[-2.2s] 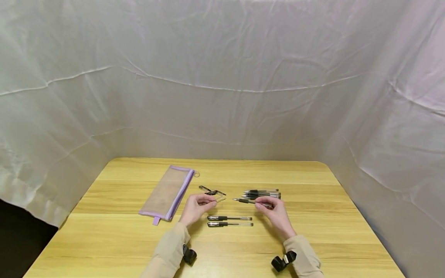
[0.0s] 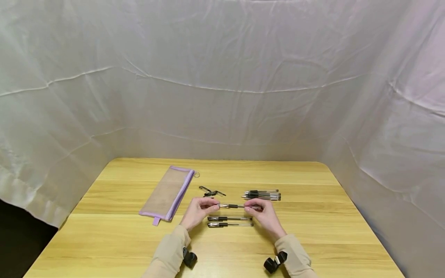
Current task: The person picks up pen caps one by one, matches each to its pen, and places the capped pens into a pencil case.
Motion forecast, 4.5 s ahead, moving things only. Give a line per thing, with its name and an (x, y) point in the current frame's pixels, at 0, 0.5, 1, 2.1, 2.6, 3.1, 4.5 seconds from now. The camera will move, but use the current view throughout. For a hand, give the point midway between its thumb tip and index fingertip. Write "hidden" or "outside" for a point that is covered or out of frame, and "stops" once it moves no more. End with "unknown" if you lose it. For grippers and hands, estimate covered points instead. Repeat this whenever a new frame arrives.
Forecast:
clear pen with black grip: (242, 206) (240, 207) (240, 208) (240, 208) (234, 206) (232, 209) (232, 213)
clear pen cap with black clip: (225, 205) (224, 207) (224, 207) (224, 207) (219, 205) (217, 209) (216, 212)
left hand: (221, 206) (220, 206) (221, 207) (221, 206) (216, 205) (215, 209) (214, 212)

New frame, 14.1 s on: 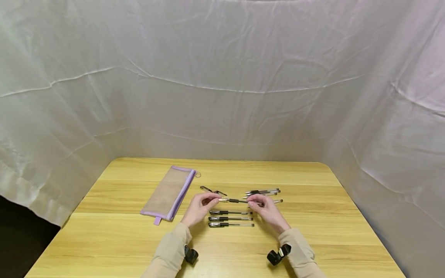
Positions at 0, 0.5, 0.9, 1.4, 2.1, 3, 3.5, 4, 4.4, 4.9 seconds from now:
clear pen with black grip: (243, 202) (241, 203) (241, 203) (240, 203) (241, 205) (234, 201) (232, 204) stops
clear pen cap with black clip: (225, 200) (225, 202) (226, 202) (224, 202) (225, 204) (218, 201) (216, 202) stops

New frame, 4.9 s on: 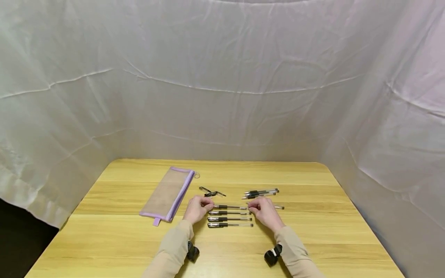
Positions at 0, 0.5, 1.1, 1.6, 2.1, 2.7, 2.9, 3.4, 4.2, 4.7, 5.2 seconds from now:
clear pen with black grip: (266, 205) (266, 205) (266, 205) (266, 205) (266, 205) (265, 206) (265, 205) (265, 202) (264, 198) stops
right hand: (250, 208) (259, 204) (270, 203) (274, 207) (274, 207) (274, 208) (273, 206) (274, 201) (270, 198) stops

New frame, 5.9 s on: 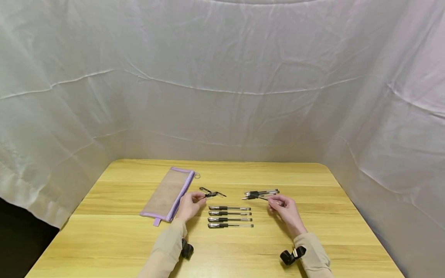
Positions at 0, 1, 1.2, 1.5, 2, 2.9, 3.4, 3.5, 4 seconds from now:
clear pen with black grip: (266, 198) (266, 199) (266, 199) (264, 199) (257, 198) (248, 200) (246, 200) stops
clear pen cap with black clip: (211, 195) (211, 195) (211, 195) (210, 195) (215, 197) (224, 200) stops
left hand: (206, 198) (209, 197) (209, 197) (209, 197) (214, 196) (222, 198) stops
right hand: (269, 200) (269, 200) (269, 200) (267, 199) (262, 199) (254, 200) (252, 200) stops

